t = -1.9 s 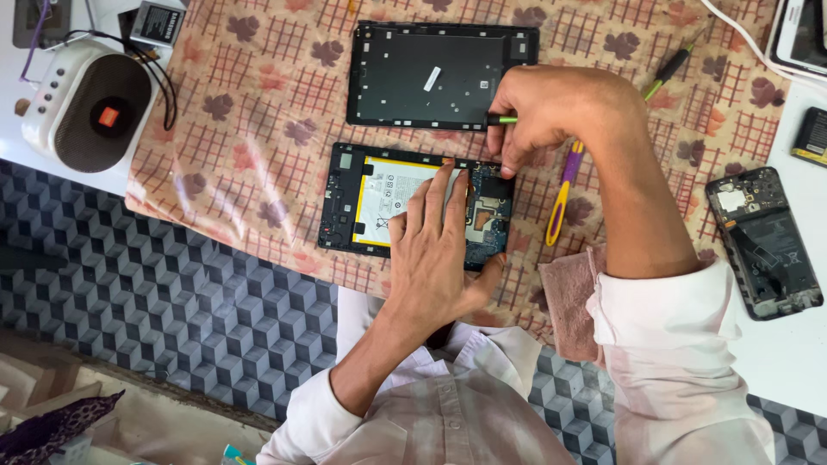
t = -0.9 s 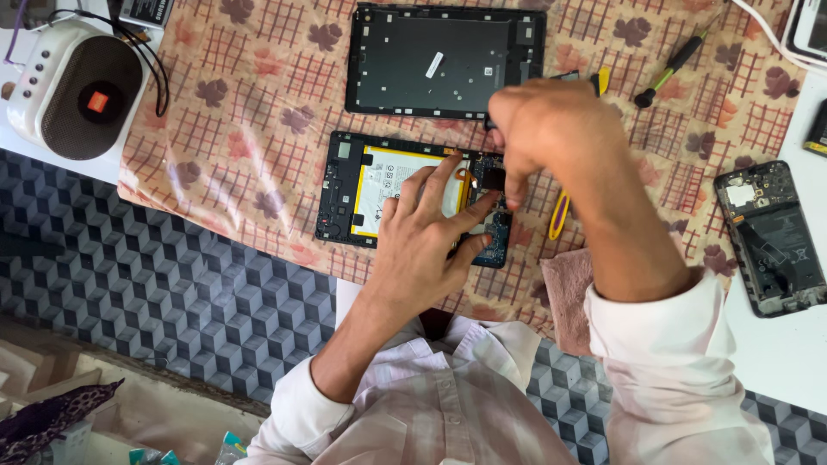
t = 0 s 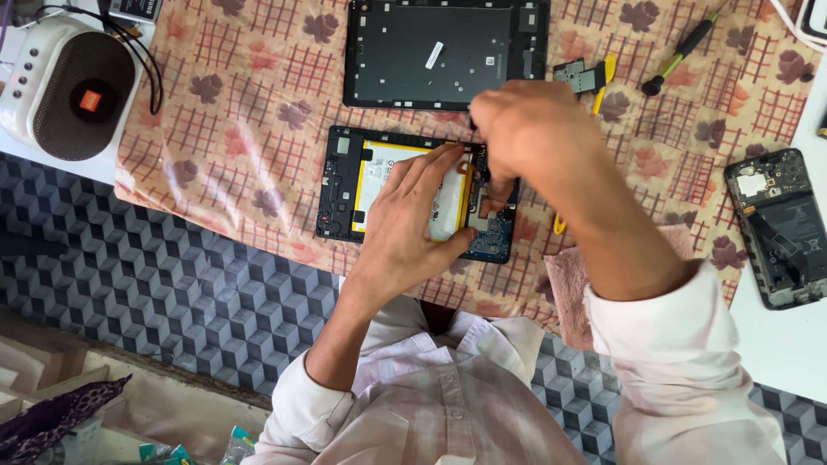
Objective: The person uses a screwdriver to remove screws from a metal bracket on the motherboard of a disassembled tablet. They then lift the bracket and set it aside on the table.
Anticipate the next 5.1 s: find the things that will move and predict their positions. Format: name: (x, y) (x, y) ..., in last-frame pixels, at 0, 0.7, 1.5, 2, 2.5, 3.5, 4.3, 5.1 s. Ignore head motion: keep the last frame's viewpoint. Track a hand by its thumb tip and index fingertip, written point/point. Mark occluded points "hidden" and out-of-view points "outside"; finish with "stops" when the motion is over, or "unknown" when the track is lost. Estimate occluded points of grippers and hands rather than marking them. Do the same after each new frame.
left hand: (463, 234)/(456, 147) (463, 197)/(460, 154) (470, 202)/(460, 150) (464, 205)/(458, 153) (468, 204)/(460, 144) (468, 204)/(459, 137) (469, 198)/(463, 141) (469, 185)/(460, 132)
right hand: (497, 204)/(494, 132) (482, 151)/(483, 143) (484, 159)/(485, 142) (484, 161)/(487, 144) (486, 161)/(489, 146) (496, 193)/(491, 147) (493, 183)/(486, 139) (495, 201)/(492, 156)

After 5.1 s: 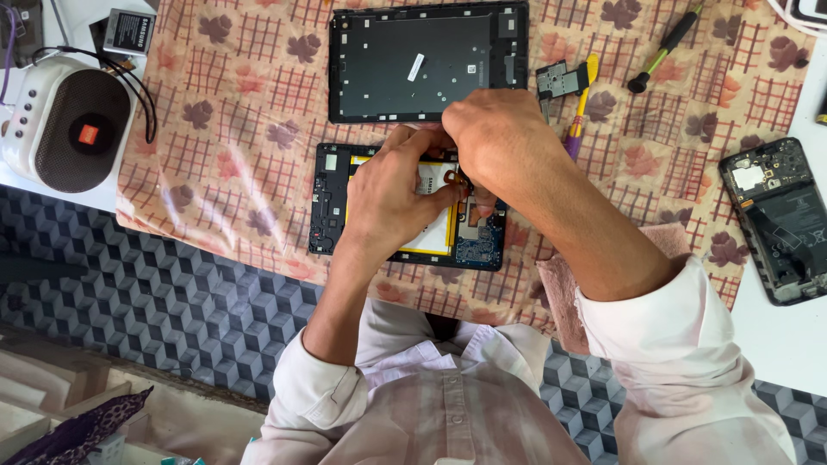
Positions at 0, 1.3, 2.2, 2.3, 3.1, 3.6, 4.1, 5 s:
left hand: (461, 193)/(449, 140) (464, 197)/(448, 150) (446, 175)/(442, 151) (448, 173)/(442, 153) (452, 170)/(449, 153) (456, 165)/(448, 152) (457, 164)/(448, 158) (456, 168)/(452, 149)
right hand: (490, 206)/(485, 161) (490, 205)/(486, 159) (490, 195)/(489, 133) (491, 188)/(488, 144) (483, 172)/(489, 139) (495, 153)/(492, 145) (484, 164)/(497, 148) (487, 164)/(498, 134)

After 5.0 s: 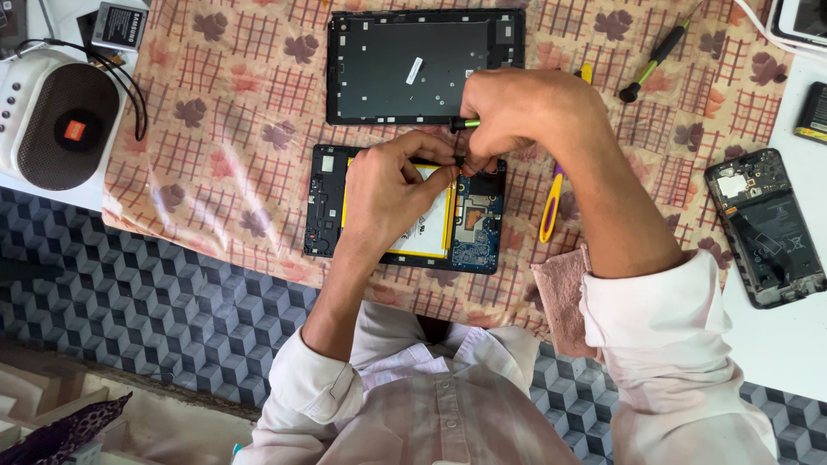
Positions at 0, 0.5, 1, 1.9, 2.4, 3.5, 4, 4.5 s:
green and black precision screwdriver: (468, 124) (458, 124) (473, 123) (473, 119) (467, 120) (503, 74) (471, 67) (485, 98)
right hand: (481, 168)/(492, 139) (489, 151)/(476, 134) (480, 177)/(506, 144) (477, 175)/(500, 153) (479, 171)/(488, 139) (496, 124)/(497, 110) (470, 97)/(492, 111) (495, 88)/(449, 77)

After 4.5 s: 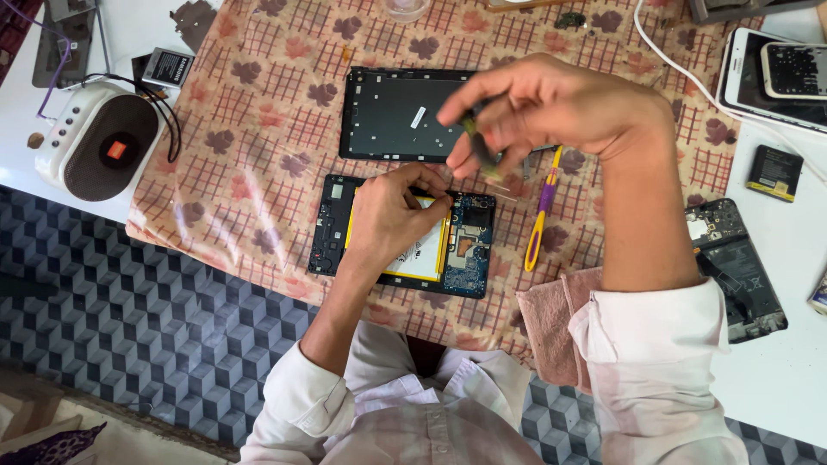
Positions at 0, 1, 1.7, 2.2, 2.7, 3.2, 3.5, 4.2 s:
green and black precision screwdriver: (478, 142) (464, 169) (482, 154) (510, 139) (493, 149) (494, 142) (493, 143) (487, 143)
right hand: (486, 134)/(448, 124) (470, 203)/(464, 171) (454, 185)/(474, 177) (467, 179)/(473, 187) (470, 197)/(480, 198) (473, 189)/(475, 190) stops

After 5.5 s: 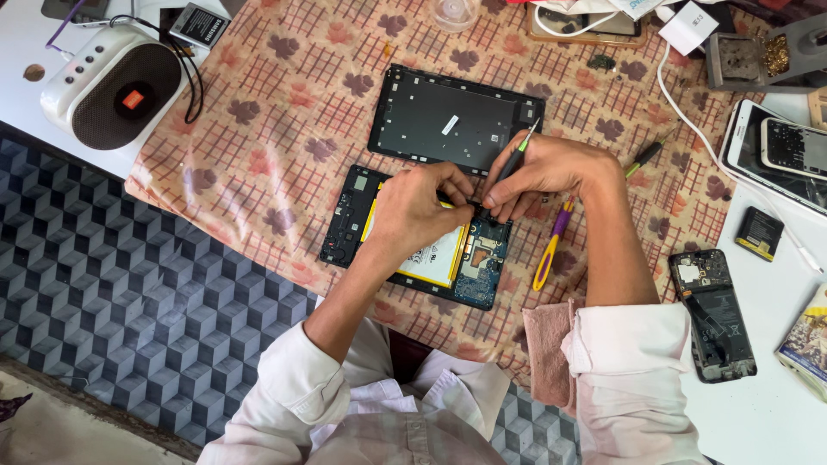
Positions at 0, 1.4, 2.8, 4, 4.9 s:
green and black precision screwdriver: (512, 161) (625, 112) (514, 165) (478, 179) (481, 182)
left hand: (465, 212)/(463, 194) (462, 224)/(467, 198) (450, 219)/(457, 206) (457, 216)/(457, 203) (453, 211)/(462, 201)
right hand: (490, 199)/(489, 201) (578, 156)/(564, 145) (498, 203)/(499, 195) (486, 211)/(483, 180) (499, 196)/(479, 182)

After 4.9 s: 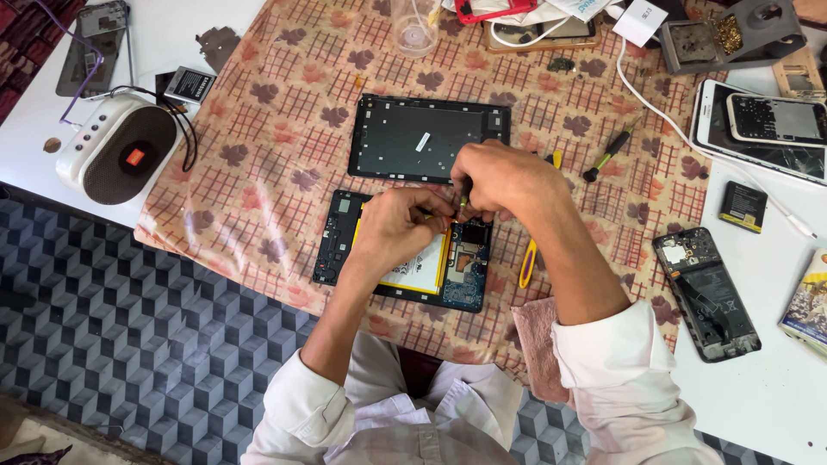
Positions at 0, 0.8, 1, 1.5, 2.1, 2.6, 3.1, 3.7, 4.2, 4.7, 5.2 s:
green and black precision screwdriver: (465, 191) (464, 192) (468, 190) (474, 188) (460, 197) (457, 209) (470, 204) (493, 175) (517, 143) (584, 126) (651, 136)
left hand: (441, 222)/(448, 212) (443, 224)/(439, 197) (445, 222)/(439, 198) (445, 224)/(438, 204) (444, 224)/(439, 205) (444, 227)/(439, 207) (449, 227)/(442, 207) (446, 226)/(442, 206) (450, 223)/(443, 203) (457, 238)/(454, 228) (456, 229)/(459, 220)
right hand: (484, 202)/(463, 192) (484, 202)/(465, 193) (488, 200)/(471, 194) (490, 201)/(472, 197) (485, 207)/(463, 196) (468, 195)/(460, 184) (497, 207)/(472, 201) (463, 190)/(458, 185) (529, 159)/(500, 154) (554, 141)/(559, 118) (595, 131)/(607, 109)

